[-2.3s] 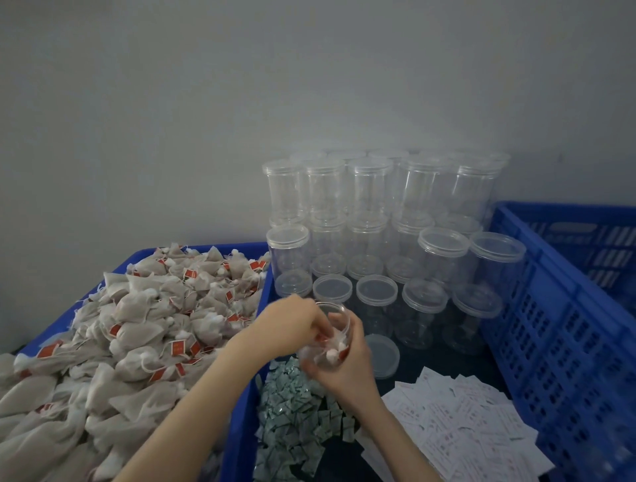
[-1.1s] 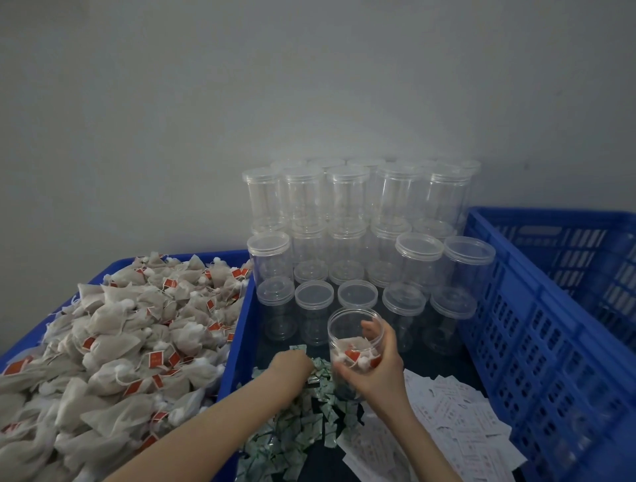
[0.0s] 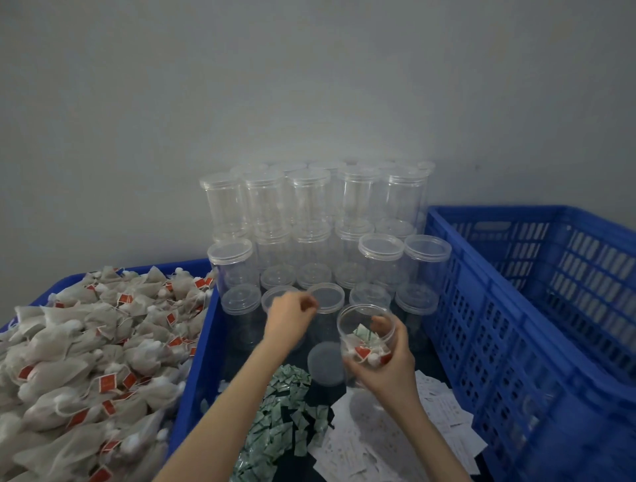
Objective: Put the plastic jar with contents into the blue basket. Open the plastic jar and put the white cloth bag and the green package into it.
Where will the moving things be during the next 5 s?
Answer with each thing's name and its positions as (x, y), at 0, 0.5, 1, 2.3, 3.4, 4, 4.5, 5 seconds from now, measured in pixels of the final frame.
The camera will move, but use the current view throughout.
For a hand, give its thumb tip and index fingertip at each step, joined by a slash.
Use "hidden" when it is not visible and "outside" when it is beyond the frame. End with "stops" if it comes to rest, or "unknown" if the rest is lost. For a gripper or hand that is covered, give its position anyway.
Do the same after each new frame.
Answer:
clear plastic jar: (366, 341) (399, 338) (405, 337) (383, 341) (596, 258) (541, 324) hidden hidden
white cloth bag: (366, 352) (399, 345) (405, 345) (384, 351) (592, 255) hidden hidden hidden
small green packet: (364, 334) (398, 329) (404, 327) hidden hidden hidden hidden hidden
white paper slip: hidden hidden (343, 304) (383, 332) (596, 231) hidden hidden hidden
left hand: (317, 307)/(321, 304) (388, 412)/(384, 398) (333, 302)/(336, 293) (345, 368)/(326, 341) (605, 281)/(576, 247) (476, 276)/(487, 260) (427, 300)/(444, 296) (356, 299)/(365, 293)
right hand: (342, 363)/(373, 315) (376, 355)/(409, 312) (381, 352)/(415, 312) (361, 359)/(392, 316) (595, 232)/(580, 198) (517, 318)/(549, 312) (525, 384)/(489, 361) (531, 277)/(531, 254)

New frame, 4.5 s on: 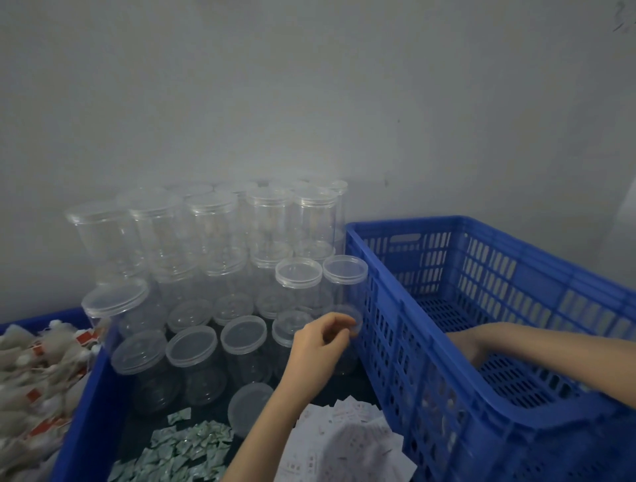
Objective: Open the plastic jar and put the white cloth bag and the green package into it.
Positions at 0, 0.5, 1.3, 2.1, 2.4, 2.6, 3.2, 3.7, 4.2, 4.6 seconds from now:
clear plastic jar: (298, 295) (298, 295) (283, 301) (238, 347) (235, 381) (232, 380) (240, 396) (242, 401) (248, 400) (304, 366)
clear plastic lid: (298, 271) (298, 271) (282, 277) (230, 314) (222, 343) (224, 335) (226, 359) (225, 371) (229, 374) (222, 370)
left hand: (343, 330)/(359, 324) (271, 337)/(281, 329) (275, 318)/(260, 274) (239, 338)/(209, 290) (249, 352)/(247, 313) (257, 330)/(217, 303) (244, 398)/(250, 312) (242, 415)/(250, 320) (240, 409)/(258, 329) (249, 375)/(215, 354)
right hand: (441, 397)/(410, 378) (436, 291)/(435, 267) (276, 302)/(289, 273) (222, 386)/(241, 324) (202, 414)/(227, 353) (194, 390)/(226, 351) (208, 419)/(242, 355) (207, 435)/(247, 363) (218, 436)/(256, 364) (272, 395)/(315, 348)

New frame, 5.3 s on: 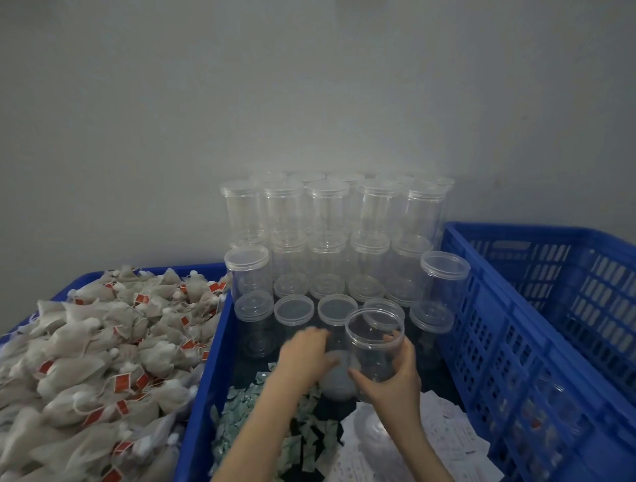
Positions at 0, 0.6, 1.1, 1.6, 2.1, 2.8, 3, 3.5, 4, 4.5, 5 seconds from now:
clear plastic jar: (374, 347) (229, 357) (227, 355) (224, 354) (228, 353) (224, 354) (230, 355) (240, 351) stops
white cloth bag: hidden hidden (199, 284) (230, 375) (235, 375) (232, 377) hidden hidden hidden hidden hidden
white cloth bag: hidden hidden hidden hidden hidden (217, 293) (234, 360) (244, 361) (238, 367) hidden hidden
white cloth bag: hidden hidden hidden hidden hidden hidden hidden hidden (200, 285) (236, 363) (240, 365)
left hand: (337, 355)/(328, 331) (165, 372)/(162, 350) (190, 268)/(188, 265) (182, 322)/(190, 319) (189, 342)/(180, 352) (211, 270)/(211, 278) (230, 321)/(232, 322) (184, 361)/(183, 353) (191, 271)/(200, 276) (238, 342)/(240, 330) (184, 397)/(187, 386)
right hand: (345, 375)/(381, 332) (207, 402)/(235, 340) (207, 395)/(236, 335) (199, 397)/(231, 333) (204, 398)/(235, 336) (203, 398)/(232, 339) (206, 393)/(237, 334) (218, 391)/(246, 335) (209, 399)/(240, 338) (215, 397)/(242, 338) (218, 398)/(243, 337)

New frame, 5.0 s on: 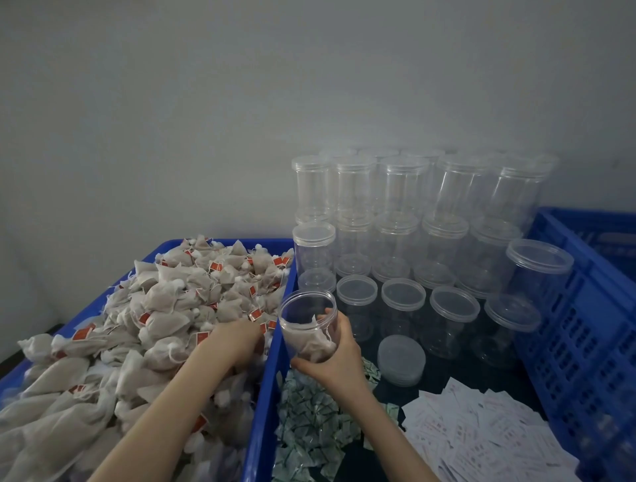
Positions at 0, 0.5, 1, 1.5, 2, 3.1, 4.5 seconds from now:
clear plastic jar: (309, 328) (304, 333) (307, 337) (304, 335) (308, 335) (339, 351) (389, 354)
white cloth bag: hidden (281, 272) (308, 341) (303, 339) (308, 339) hidden hidden
white cloth bag: hidden hidden hidden hidden (242, 310) (341, 354) (391, 355)
left hand: (255, 359)/(257, 350) (288, 262)/(281, 260) (314, 320)/(317, 327) (213, 322)/(221, 321) (248, 303)/(247, 300) (352, 334)/(350, 350) (366, 299)/(360, 294)
right hand: (290, 365)/(314, 311) (284, 368)/(311, 314) (285, 372)/(312, 318) (286, 372)/(312, 321) (290, 371)/(316, 320) (314, 380)/(345, 327) (366, 384)/(398, 335)

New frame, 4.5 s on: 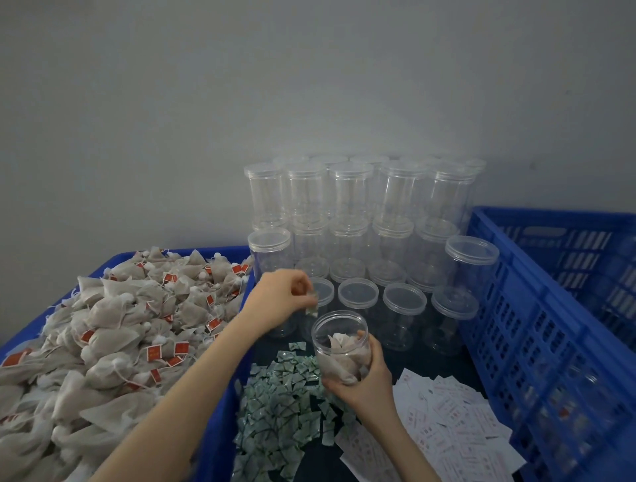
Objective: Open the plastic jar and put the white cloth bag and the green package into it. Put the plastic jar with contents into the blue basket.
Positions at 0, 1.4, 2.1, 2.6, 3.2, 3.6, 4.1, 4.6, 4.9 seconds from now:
clear plastic jar: (342, 350) (440, 337) (418, 348) (426, 326) (579, 248) (607, 326) hidden hidden hidden
white cloth bag: (344, 351) (438, 345) (418, 363) (423, 338) (572, 251) hidden hidden hidden hidden
small green packet: (311, 310) (440, 324) hidden hidden hidden hidden hidden hidden hidden
white paper slip: hidden (404, 382) (420, 340) (430, 309) (601, 227) hidden hidden hidden hidden
left hand: (318, 299)/(312, 294) (400, 380)/(402, 381) (414, 315)/(418, 315) (432, 330)/(417, 274) (521, 260)/(500, 211) (440, 345)/(448, 325) (402, 370)/(408, 361) (389, 361)/(394, 355) (384, 350)/(391, 343)
right hand: (320, 382)/(350, 332) (410, 364)/(451, 323) (391, 378)/(425, 331) (440, 324)/(445, 291) (570, 212)/(603, 196) (576, 308)/(620, 305) unknown

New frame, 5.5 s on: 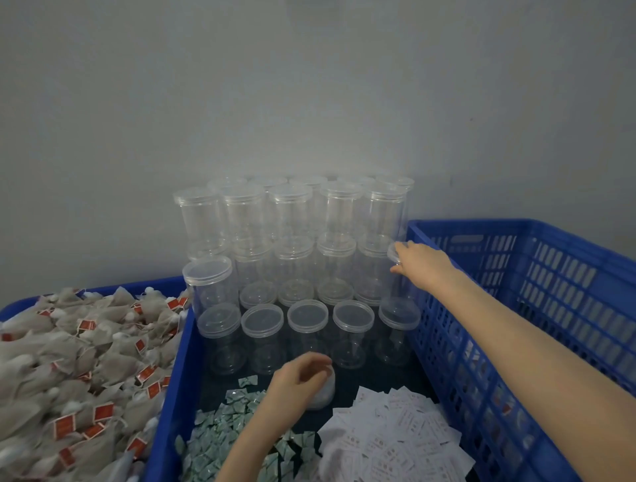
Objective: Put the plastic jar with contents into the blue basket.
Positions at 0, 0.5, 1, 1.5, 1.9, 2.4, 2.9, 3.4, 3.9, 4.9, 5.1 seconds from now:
clear plastic jar: (403, 278) (310, 327) (302, 375) (305, 373) (306, 367) (323, 381) (321, 383) (323, 385) (334, 380) (378, 365) (372, 369)
clear plastic lid: (404, 252) (314, 295) (300, 333) (301, 333) (298, 328) (320, 356) (318, 354) (322, 356) (331, 355) (321, 372) (317, 373)
left hand: (324, 373)/(334, 362) (336, 339)/(315, 286) (317, 355)/(292, 296) (331, 342)/(282, 309) (330, 333)/(292, 293) (337, 401)/(340, 318) (327, 384)/(334, 317) (335, 381)/(335, 321) (345, 397)/(351, 314) (339, 383)/(314, 349) (336, 384)/(312, 351)
right hand: (392, 266)/(400, 251) (306, 319)/(301, 270) (297, 414)/(297, 350) (282, 386)/(301, 358) (272, 390)/(314, 335) (302, 408)/(336, 350) (301, 410)/(332, 351) (305, 406)/(343, 352) (314, 406)/(348, 349) (346, 397)/(389, 350) (338, 404)/(383, 351)

